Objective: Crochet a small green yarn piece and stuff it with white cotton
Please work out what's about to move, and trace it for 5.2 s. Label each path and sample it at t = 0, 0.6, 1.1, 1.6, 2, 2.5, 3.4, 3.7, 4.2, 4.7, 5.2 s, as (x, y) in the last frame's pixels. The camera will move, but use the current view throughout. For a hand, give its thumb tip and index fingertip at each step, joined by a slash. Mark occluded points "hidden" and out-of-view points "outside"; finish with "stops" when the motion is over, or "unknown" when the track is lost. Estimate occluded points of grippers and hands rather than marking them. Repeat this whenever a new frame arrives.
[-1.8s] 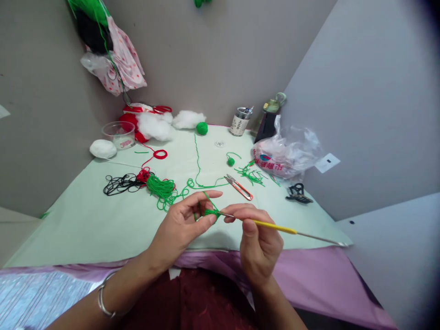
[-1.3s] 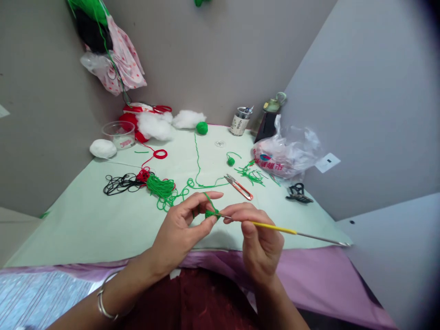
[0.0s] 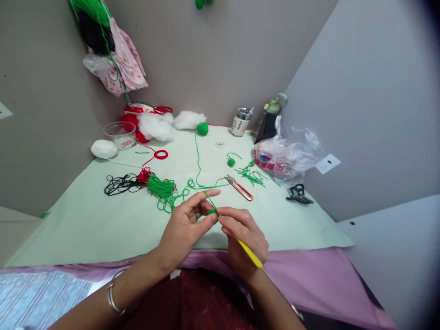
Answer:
yellow-handled crochet hook: (250, 254) (274, 225) (272, 233) (264, 219) (266, 221) (273, 251) (263, 212) (276, 231) (276, 234) (270, 246) (274, 224)
small green crochet piece: (212, 213) (213, 211) (208, 210) (218, 221) (219, 223) (217, 219) (221, 221) (217, 217) (214, 216) (213, 216) (215, 219)
left hand: (220, 214)/(220, 193) (217, 210)/(221, 190) (208, 209)/(220, 198) (222, 221)/(227, 199) (226, 222)/(227, 200) (223, 218)/(223, 202) (225, 216)/(225, 194) (223, 215)/(223, 193) (220, 215)/(223, 196) (218, 215)/(222, 200) (221, 213)/(222, 193)
right hand: (222, 226)/(213, 219) (248, 215)/(237, 215) (245, 220)/(237, 217) (241, 213)/(232, 214) (240, 213)/(233, 213) (246, 233)/(236, 225) (253, 209)/(243, 212) (251, 220)/(240, 217) (245, 225)/(233, 224) (237, 229)/(226, 224) (245, 217)/(236, 217)

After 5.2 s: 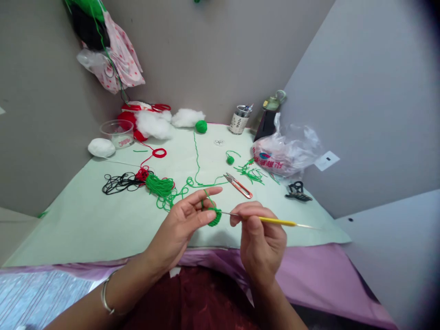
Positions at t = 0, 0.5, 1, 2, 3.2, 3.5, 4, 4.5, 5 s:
yellow-handled crochet hook: (274, 221) (261, 206) (263, 211) (261, 221) (272, 222) (239, 265) (263, 220) (257, 217) (262, 208)
left hand: (221, 211)/(222, 190) (220, 216)/(227, 194) (220, 212)/(226, 196) (224, 214)/(226, 196) (219, 215)/(225, 198) (223, 216)/(226, 193) (225, 217)/(226, 194) (225, 216)/(228, 195) (221, 220)/(226, 199)
right hand: (245, 215)/(236, 214) (251, 204)/(239, 210) (247, 208)/(238, 209) (237, 211)/(227, 210) (242, 215)/(230, 216) (224, 230)/(214, 221) (234, 214)/(224, 211) (238, 210)/(229, 210) (247, 207)/(235, 211)

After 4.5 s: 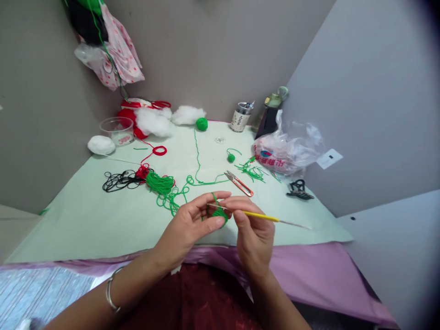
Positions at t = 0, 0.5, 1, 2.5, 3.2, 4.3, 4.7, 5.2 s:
yellow-handled crochet hook: (258, 215) (264, 206) (239, 259) (263, 205) (258, 253) (262, 216) (268, 210) (272, 217)
left hand: (226, 214)/(229, 193) (222, 218)/(226, 197) (222, 214)/(223, 190) (224, 221)/(227, 195) (222, 210)/(226, 191) (226, 220)/(224, 181) (220, 212)/(222, 189) (219, 207)/(223, 189)
right hand: (238, 208)/(229, 208) (248, 205)/(236, 209) (224, 224)/(213, 218) (248, 204)/(237, 210) (233, 223)/(223, 216) (239, 211)/(231, 209) (250, 207)/(239, 210) (245, 211)/(235, 209)

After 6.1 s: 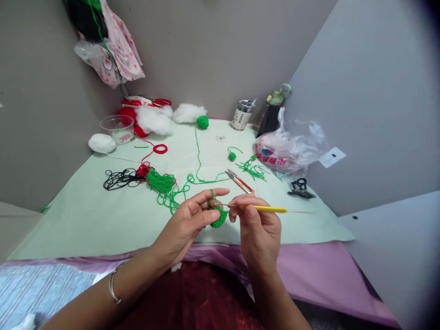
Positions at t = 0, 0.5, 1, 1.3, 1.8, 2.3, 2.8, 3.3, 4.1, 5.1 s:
yellow-handled crochet hook: (265, 208) (272, 209) (272, 210) (272, 213) (264, 226) (269, 209) (255, 252) (255, 234) (263, 203) (257, 255)
left hand: (225, 211)/(228, 191) (221, 207)/(221, 205) (220, 207)/(220, 206) (222, 208)/(222, 208) (226, 215)/(223, 185) (222, 214)/(221, 185) (223, 211)/(223, 188) (225, 213)/(224, 188) (223, 215)/(227, 192) (219, 212)/(226, 194)
right hand: (246, 205)/(236, 204) (256, 205)/(245, 208) (256, 205)/(244, 208) (253, 208)/(242, 210) (236, 215)/(228, 213) (250, 207)/(238, 210) (230, 221)/(221, 215) (227, 215)/(220, 209) (247, 201)/(236, 207) (227, 225)/(215, 219)

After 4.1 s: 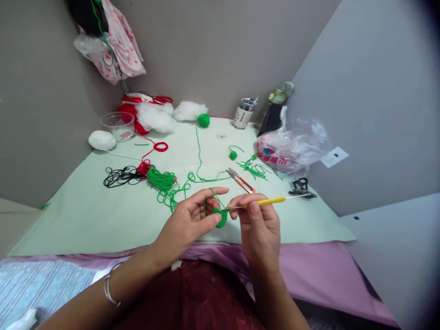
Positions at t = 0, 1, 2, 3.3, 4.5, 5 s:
yellow-handled crochet hook: (266, 202) (260, 254) (265, 200) (267, 207) (242, 246) (260, 204)
small green crochet piece: (220, 217) (214, 210) (213, 219) (216, 214) (220, 217) (223, 217)
left hand: (225, 214)/(229, 191) (221, 210)/(228, 193) (222, 215)/(233, 193) (223, 213)/(222, 185) (229, 204)/(228, 186) (226, 212)/(230, 190)
right hand: (250, 200)/(239, 206) (229, 224)/(218, 217) (253, 199)/(243, 205) (248, 206)/(237, 208) (225, 216)/(218, 209) (240, 200)/(230, 201)

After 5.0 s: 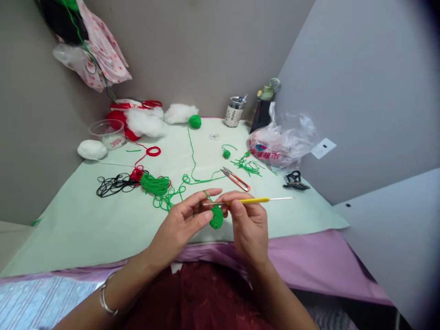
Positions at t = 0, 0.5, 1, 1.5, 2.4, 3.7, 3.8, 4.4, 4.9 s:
yellow-handled crochet hook: (250, 201) (252, 195) (260, 204) (259, 211) (264, 209) (252, 200) (253, 197) (262, 226) (261, 233)
small green crochet piece: (216, 217) (210, 217) (208, 215) (208, 215) (208, 214) (214, 222) (213, 221) (204, 215) (203, 213)
right hand: (231, 199)/(221, 200) (242, 196)/(230, 204) (237, 204)/(225, 207) (239, 214)/(226, 219) (245, 207)/(236, 209) (237, 200)/(226, 205) (239, 199)/(228, 206) (233, 218)/(222, 216) (228, 221)/(216, 219)

